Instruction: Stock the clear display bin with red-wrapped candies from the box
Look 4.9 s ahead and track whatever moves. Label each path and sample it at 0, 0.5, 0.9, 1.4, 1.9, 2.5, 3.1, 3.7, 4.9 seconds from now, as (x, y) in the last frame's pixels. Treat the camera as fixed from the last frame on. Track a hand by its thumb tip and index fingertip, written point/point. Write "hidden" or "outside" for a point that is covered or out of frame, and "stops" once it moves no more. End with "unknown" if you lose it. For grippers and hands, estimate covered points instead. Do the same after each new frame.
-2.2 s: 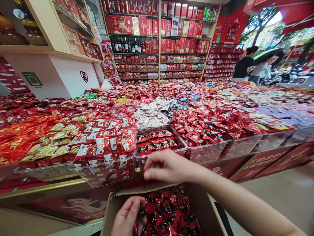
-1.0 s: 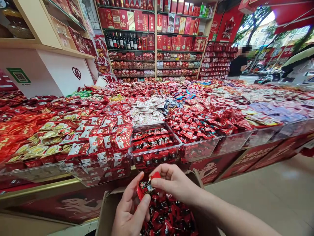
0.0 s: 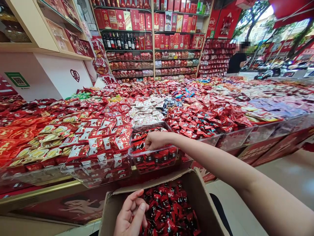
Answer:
red and black wrapped candy: (138, 194) (137, 195) (150, 177) (160, 186) (155, 141) (155, 142) (153, 143) (155, 142) hidden
left hand: (144, 201)/(142, 192) (135, 176)/(133, 172) (146, 178)/(147, 171) (160, 194)/(156, 182) (150, 147)/(155, 145) (146, 151)/(150, 151) (141, 151)/(147, 150) (148, 151)/(150, 150) unknown
right hand: (149, 152)/(147, 154) (142, 202)/(144, 188) (155, 180)/(157, 180) (161, 180)/(160, 178) (161, 144)/(160, 143) (162, 148)/(159, 152) (161, 148)/(159, 150) (163, 146)/(161, 149) (177, 213)/(170, 199)

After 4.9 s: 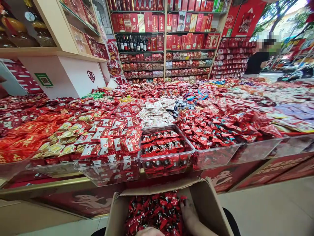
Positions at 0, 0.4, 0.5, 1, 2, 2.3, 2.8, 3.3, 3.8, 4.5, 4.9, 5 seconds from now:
red and black wrapped candy: hidden hidden hidden (175, 204) (182, 138) hidden hidden hidden hidden hidden hidden hidden
red and black wrapped candy: hidden hidden hidden (161, 199) (160, 215) (155, 215) (158, 218) (157, 215) (160, 201) (173, 194) (182, 199) (183, 186)
red and black wrapped candy: hidden hidden hidden (176, 223) outside outside outside (167, 233) (147, 212) (157, 206) (169, 206) (169, 193)
right hand: (184, 222)/(177, 206) (186, 222)/(183, 213) (180, 227)/(178, 215) (178, 199)/(177, 200) (186, 139)/(182, 137) (179, 149)/(177, 149) (170, 151)/(168, 149) (173, 151)/(171, 153) (172, 147)/(170, 147) (182, 197)/(182, 190) (190, 211)/(183, 193) (198, 188)/(191, 180)

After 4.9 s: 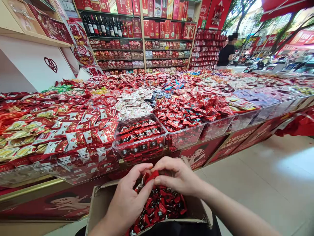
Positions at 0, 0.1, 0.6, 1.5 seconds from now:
red and black wrapped candy: (151, 177) (150, 166) (158, 122) hidden
red and black wrapped candy: (139, 186) (137, 174) hidden hidden
left hand: (153, 181)/(151, 168) (152, 168)/(152, 155) (150, 140)/(150, 142) (149, 140)/(148, 142)
right hand: (156, 185)/(152, 173) (162, 164)/(157, 159) (160, 124)/(161, 123) (164, 135)/(164, 136)

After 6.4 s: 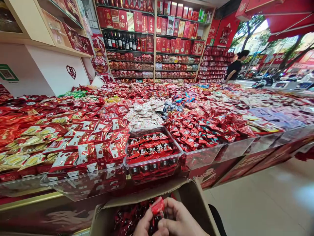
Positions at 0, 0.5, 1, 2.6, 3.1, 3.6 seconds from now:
red and black wrapped candy: (158, 209) (159, 194) (162, 199) (144, 152) (143, 149) hidden
red and black wrapped candy: hidden (147, 207) (150, 214) hidden hidden hidden
left hand: (163, 227)/(163, 200) (162, 204)/(159, 191) (154, 198)/(158, 192) unknown
right hand: (159, 227)/(157, 214) (162, 190)/(162, 200) (165, 195)/(163, 197) (148, 155)/(150, 153) (141, 150)/(147, 148) (132, 165)/(136, 167)

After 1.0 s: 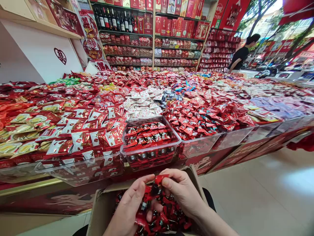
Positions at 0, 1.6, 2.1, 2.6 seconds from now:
red and black wrapped candy: (158, 185) (140, 140) (140, 138) hidden
right hand: (161, 181)/(159, 183) (144, 143)/(147, 142) (138, 139)/(143, 137) (128, 153)/(132, 155)

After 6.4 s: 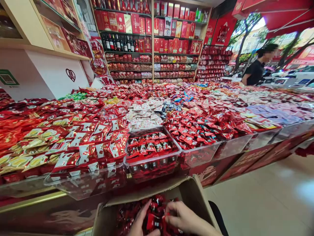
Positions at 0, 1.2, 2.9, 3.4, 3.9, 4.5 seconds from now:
red and black wrapped candy: hidden (159, 198) (160, 137) (159, 138) hidden hidden
red and black wrapped candy: hidden (140, 210) hidden hidden (130, 205) (144, 203)
right hand: (167, 218)/(167, 218) (171, 212)/(166, 209) (164, 144)/(165, 148) (166, 142)/(166, 147) (162, 141)/(156, 144) (153, 194)/(157, 202)

